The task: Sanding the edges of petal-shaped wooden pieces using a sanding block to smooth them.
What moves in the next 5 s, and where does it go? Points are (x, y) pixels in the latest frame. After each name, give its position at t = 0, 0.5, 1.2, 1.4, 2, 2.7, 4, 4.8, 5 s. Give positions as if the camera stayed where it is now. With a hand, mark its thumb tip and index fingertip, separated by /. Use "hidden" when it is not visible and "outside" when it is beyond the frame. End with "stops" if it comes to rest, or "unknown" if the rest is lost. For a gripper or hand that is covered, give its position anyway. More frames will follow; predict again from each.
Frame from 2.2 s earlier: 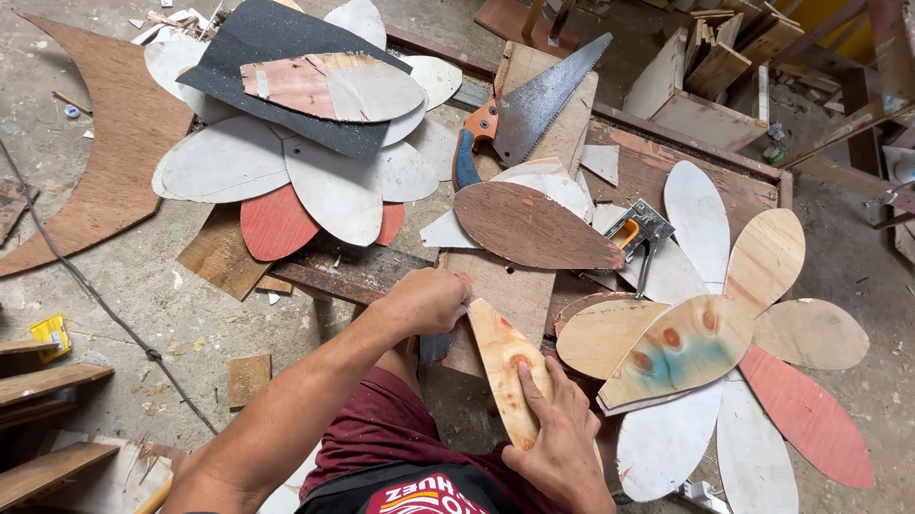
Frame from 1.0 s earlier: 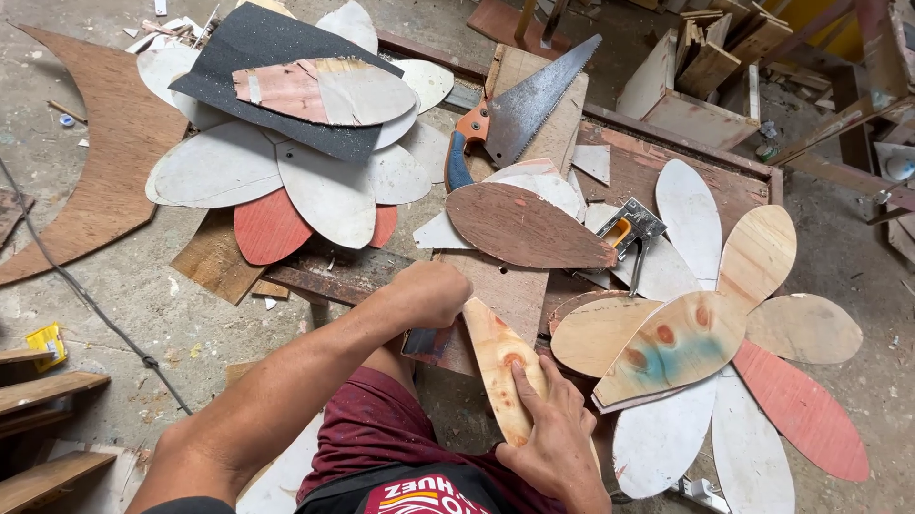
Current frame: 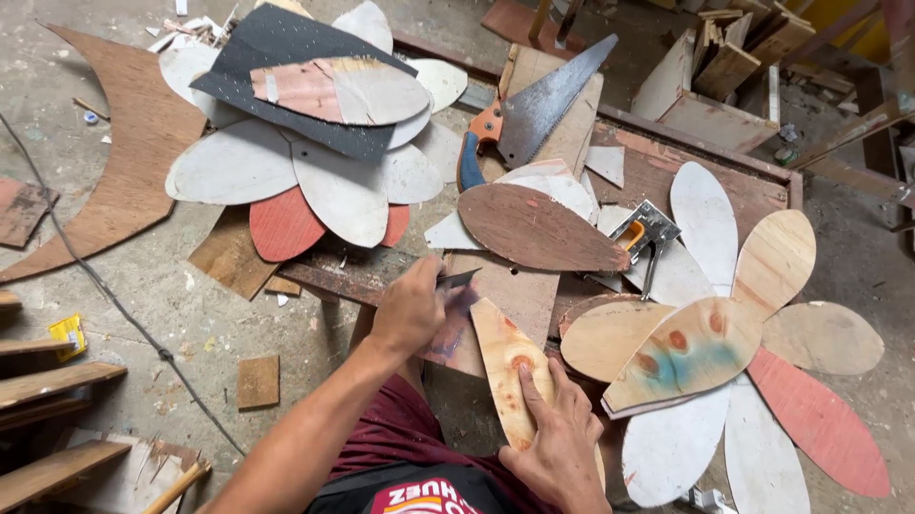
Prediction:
black sanding block: (456, 281) (440, 276) (460, 313) (475, 341) (510, 326) (551, 348) hidden (432, 328) (442, 362)
knotty light wood petal: (515, 371) (513, 374) (529, 392) (518, 387) (533, 377) (510, 372) (642, 339) (507, 381) (462, 409)
left hand: (474, 284)/(446, 280) (430, 284)/(433, 272) (457, 331)/(455, 330) (478, 360)/(484, 312) (500, 390)/(504, 334) (534, 397)/(548, 351) (428, 421)/(471, 379) (418, 359)/(432, 318) (411, 380)/(444, 347)
right hand: (506, 456)/(521, 370) (505, 457)/(520, 374) (551, 440)/(552, 390) (539, 436)/(543, 377) (546, 391)/(541, 364) (554, 397)/(515, 363) (682, 346)/(668, 327) (579, 402)/(699, 428) (488, 436)/(531, 369)

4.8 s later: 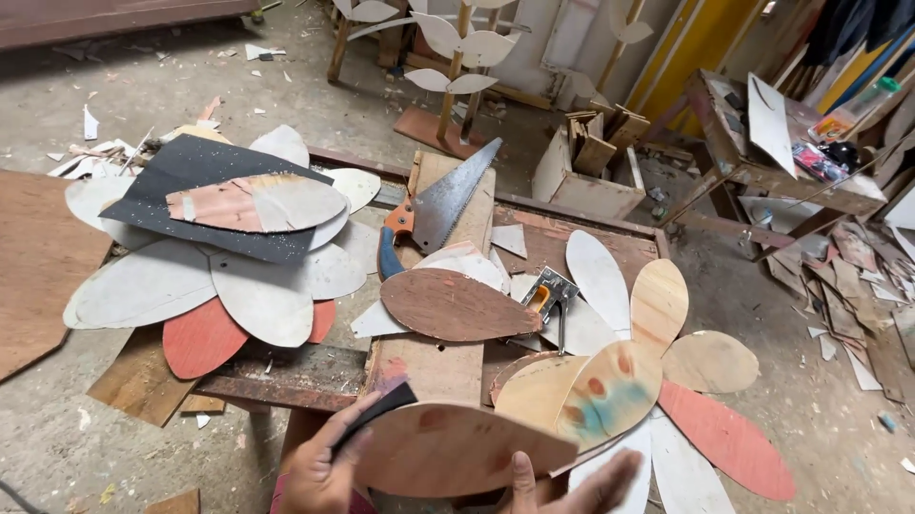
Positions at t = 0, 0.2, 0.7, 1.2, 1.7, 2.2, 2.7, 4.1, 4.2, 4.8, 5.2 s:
black sanding block: (377, 410) (389, 442) (423, 350) (444, 394) (363, 416) (355, 428) (370, 434) (408, 328) (410, 321) (308, 342) (382, 307)
knotty light wood petal: (455, 450) (415, 487) (450, 436) (497, 394) (566, 429) (609, 403) stops
brown petal with tan back: (455, 306) (455, 306) (455, 306) (455, 306) (455, 306) (455, 306) (455, 306) (606, 383) (611, 388) (553, 373) (523, 344)
long white petal: (373, 321) (373, 321) (373, 321) (373, 321) (373, 321) (373, 321) (373, 321) (373, 321) (373, 321) (373, 321) (412, 302)
left hand: (366, 444)/(376, 399) (360, 467)/(389, 426) (418, 395)/(420, 341) (441, 461)/(440, 403) (346, 433)/(353, 401) (336, 447)/(344, 422) (357, 454)/(362, 425) (399, 321)/(403, 315) (404, 337)/(413, 308) (306, 360)/(313, 349) (372, 317)/(368, 313)
right hand: (527, 458)/(630, 459) (445, 511)/(477, 433) (469, 460)/(465, 433) (517, 396)/(497, 396) (595, 443)/(590, 426) (604, 410)/(627, 412) (474, 359)/(495, 274) (629, 440)/(615, 424) (628, 441)/(618, 427) (574, 421)/(569, 418) (543, 391)/(533, 379)

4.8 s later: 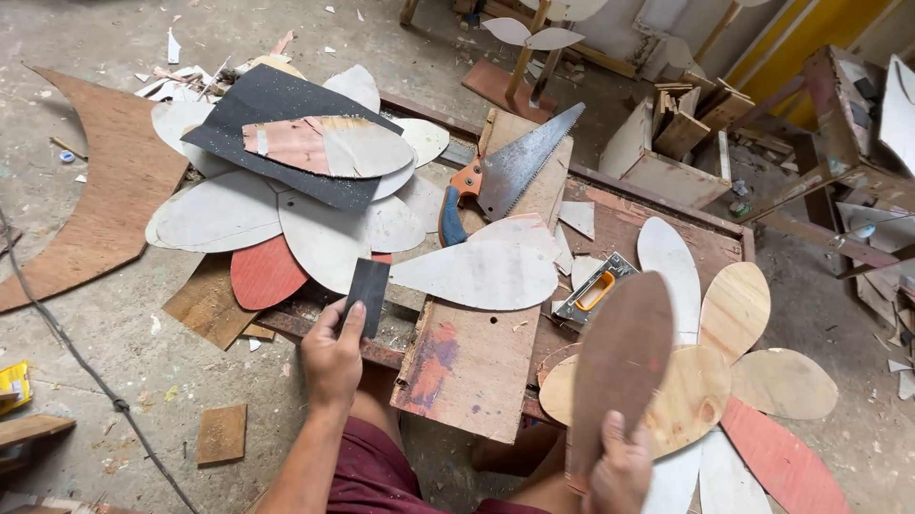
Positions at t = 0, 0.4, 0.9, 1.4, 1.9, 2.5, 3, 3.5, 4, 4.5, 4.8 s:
black sanding block: (366, 296) (439, 271) (434, 351) (498, 426) (474, 403) (439, 289) (457, 302) (474, 443) (497, 418) (524, 388) (521, 377)
brown petal with tan back: (622, 371) (606, 336) (588, 381) (577, 328) (565, 350) (525, 375) (548, 351) (713, 300) (525, 326) (536, 318) (525, 324)
long white petal: (483, 274) (495, 274) (506, 293) (528, 353) (512, 382) (482, 413) (496, 383) (630, 316) (525, 324) (560, 380) (534, 412)
left hand: (363, 312)/(370, 302) (429, 279)/(424, 275) (428, 365)/(438, 363) (482, 440)/(487, 439) (453, 419)/(468, 404) (434, 295)/(417, 291) (466, 321)/(461, 282) (473, 467)/(486, 427) (468, 400)/(474, 359) (509, 421)/(517, 367) (513, 409)/(522, 354)
right hand: (623, 420)/(615, 415) (598, 384)/(587, 370) (570, 428)/(617, 400) (557, 406)/(544, 384) (544, 421)/(532, 412) (512, 455)/(507, 434) (505, 420)/(512, 394) (635, 362)/(610, 353) (514, 384)/(509, 352) (547, 409)/(497, 356) (508, 423)/(478, 394)

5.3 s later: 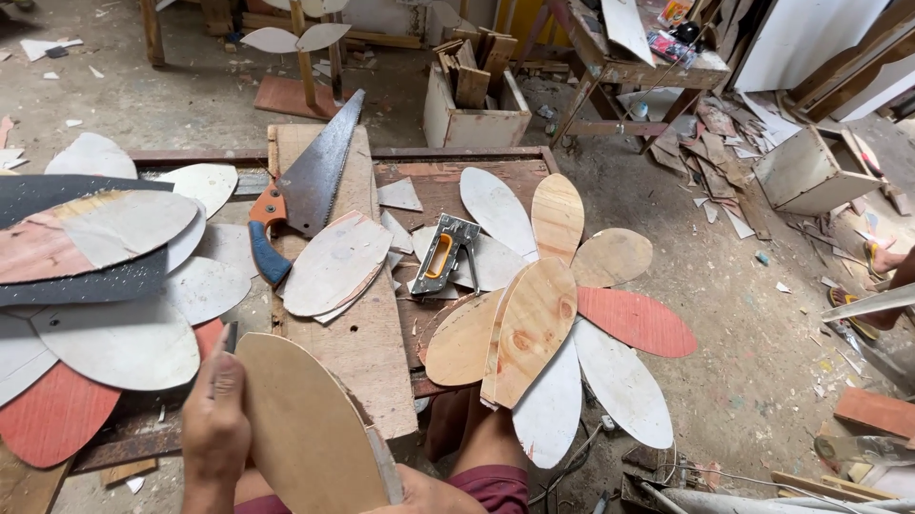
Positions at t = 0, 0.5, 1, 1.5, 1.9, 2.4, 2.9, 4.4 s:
black sanding block: (229, 340) (223, 423) (257, 424) (262, 426) (225, 427) (351, 331) (257, 323) hidden
brown petal with tan back: (307, 428) (508, 326) (529, 312) stops
long white petal: (383, 464) (492, 427) hidden hidden hidden hidden hidden hidden
small pinkish white petal: (336, 263) (336, 263) (336, 263) (333, 276) (364, 331) (407, 379) (385, 391) (459, 342)
white petal with flat end: (335, 313) (335, 313) (335, 313) (331, 319) (339, 366) (351, 396) (364, 432) (340, 379)
left hand: (226, 359)/(226, 333) (220, 435)/(220, 406) (261, 433)/(251, 399) (270, 431)/(251, 405) (230, 435)/(212, 400) (359, 358)/(360, 319) (271, 338)/(257, 314) (274, 384)/(266, 348)
right hand: (370, 513)/(347, 466) (508, 358)/(513, 336) (334, 311)/(387, 261) (340, 278)/(395, 233) (406, 337)/(407, 309) (450, 384)/(438, 368) (440, 381)/(433, 374) (456, 379)/(502, 347)

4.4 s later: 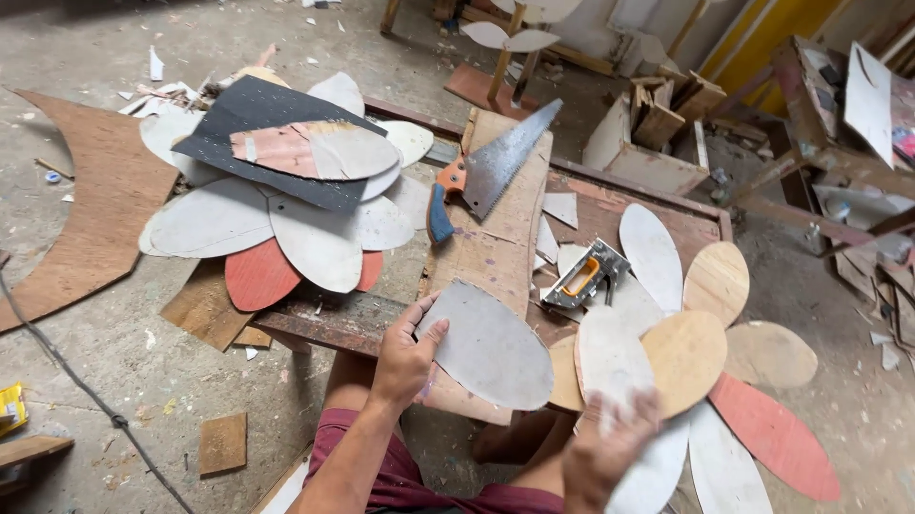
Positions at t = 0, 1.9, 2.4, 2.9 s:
small pinkish white petal: (615, 364) (613, 337) stops
white petal with flat end: (486, 347) hidden hidden (530, 381)
left hand: (444, 326)/(444, 294) (367, 300)/(369, 282) (383, 307)/(383, 299) (380, 313)/(379, 302)

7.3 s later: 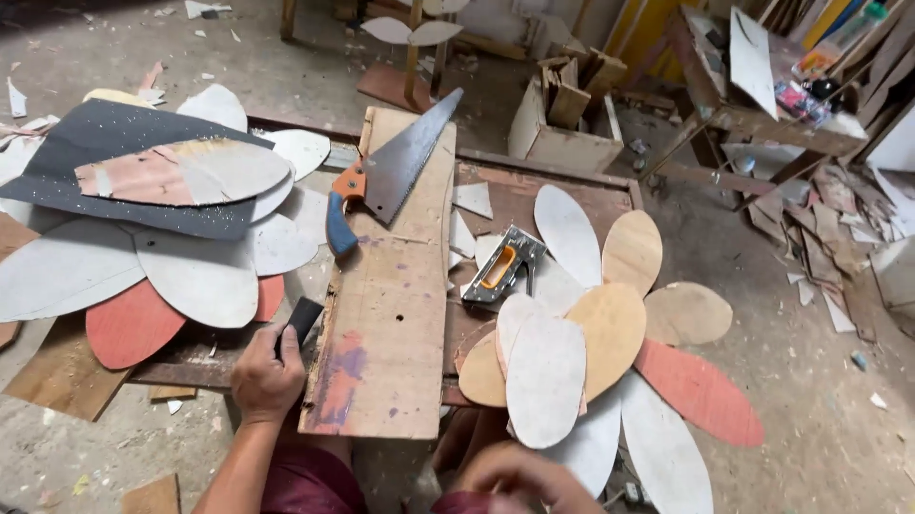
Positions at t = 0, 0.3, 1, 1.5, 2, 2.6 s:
black sanding block: (300, 323) (296, 321) (295, 316) (377, 314) (377, 314) (259, 234)
white petal with flat end: (546, 380) (544, 365) (547, 342) (551, 347) (550, 348) (558, 344)
paint-stained plywood board: (389, 278) (389, 278) (389, 278) (389, 278) (387, 269) (270, 177)
hand saw with orange and blue handle: (387, 171) (387, 171) (387, 171) (387, 171) (387, 171) (235, 39)
left hand: (284, 333)/(282, 329) (280, 330)/(279, 323) (291, 329)/(292, 321) (346, 253)/(309, 246) (351, 234)/(337, 244) (207, 131)/(198, 137)
right hand: (514, 463)/(501, 441) (527, 378)/(604, 358) (513, 378)/(577, 330) (510, 382)/(576, 341) (510, 383)/(576, 342) (518, 379)/(583, 339)

